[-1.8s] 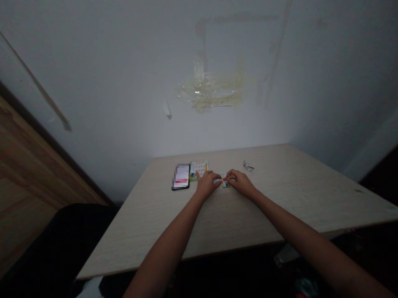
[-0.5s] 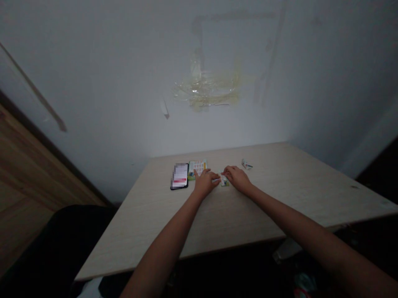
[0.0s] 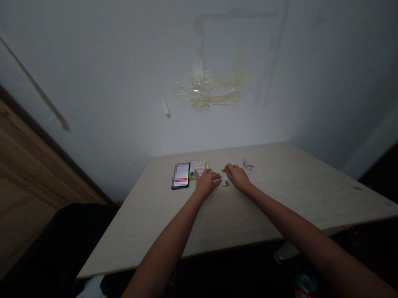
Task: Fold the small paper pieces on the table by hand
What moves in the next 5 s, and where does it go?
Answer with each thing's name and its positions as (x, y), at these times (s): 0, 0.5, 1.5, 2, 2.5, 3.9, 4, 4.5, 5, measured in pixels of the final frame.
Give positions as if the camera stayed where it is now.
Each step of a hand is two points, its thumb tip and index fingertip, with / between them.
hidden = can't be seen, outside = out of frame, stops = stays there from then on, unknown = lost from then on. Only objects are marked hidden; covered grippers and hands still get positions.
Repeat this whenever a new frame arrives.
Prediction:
right hand: (226, 172)/(225, 170) (226, 174)/(228, 169) (225, 180)/(226, 176) (225, 184)/(228, 179) (226, 183)/(230, 177) (225, 177)/(227, 175) (224, 176)/(227, 174) (224, 172)/(226, 170) (223, 169)/(225, 168)

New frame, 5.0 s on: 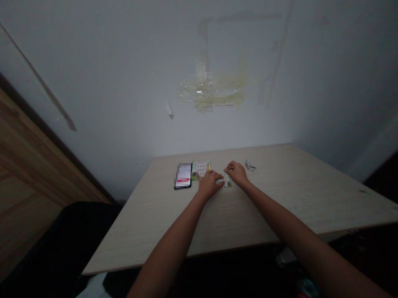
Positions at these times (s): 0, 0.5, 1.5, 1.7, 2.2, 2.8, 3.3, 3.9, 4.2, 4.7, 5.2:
right hand: (225, 170)/(227, 169) (225, 172)/(227, 169) (227, 178)/(228, 177) (227, 180)/(229, 179) (229, 182)/(229, 181) (229, 185)/(230, 184) (229, 183)/(230, 183) (229, 179)/(229, 178) (227, 176)/(228, 176) (227, 173)/(227, 173) (226, 170)/(226, 170)

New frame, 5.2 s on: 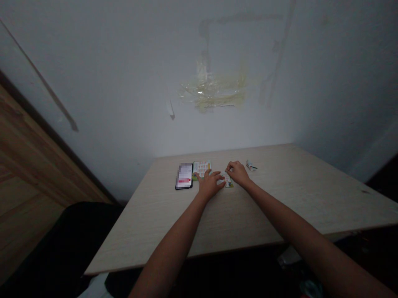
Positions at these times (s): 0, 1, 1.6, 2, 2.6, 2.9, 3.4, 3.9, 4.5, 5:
right hand: (228, 171)/(227, 171) (228, 175)/(228, 173) (229, 178)/(229, 176) (228, 177)/(229, 176) (229, 181)/(230, 180) (230, 183)/(230, 182) (229, 185)/(231, 184) (232, 178)/(230, 175) stops

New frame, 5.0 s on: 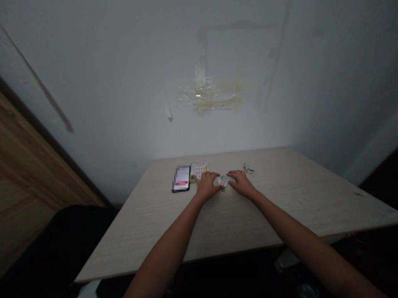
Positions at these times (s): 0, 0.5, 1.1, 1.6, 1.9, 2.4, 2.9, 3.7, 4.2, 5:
small white and green printed paper piece: (223, 182) (220, 172) (220, 178) (224, 179) (221, 179) (221, 181) (224, 181) stops
left hand: (222, 186)/(220, 176) (214, 177)/(220, 172) (218, 182)/(219, 183) (222, 185)/(223, 184) (217, 182)/(218, 180) (214, 180)/(213, 180) (225, 187)/(223, 183) stops
right hand: (229, 182)/(226, 175) (231, 179)/(228, 175) (231, 180)/(228, 178) (231, 182)/(226, 177) (230, 184)/(224, 179) (231, 183)/(226, 182) (234, 181)/(231, 181) (233, 181)/(228, 181) (234, 182)/(230, 182) (234, 183)/(227, 181)

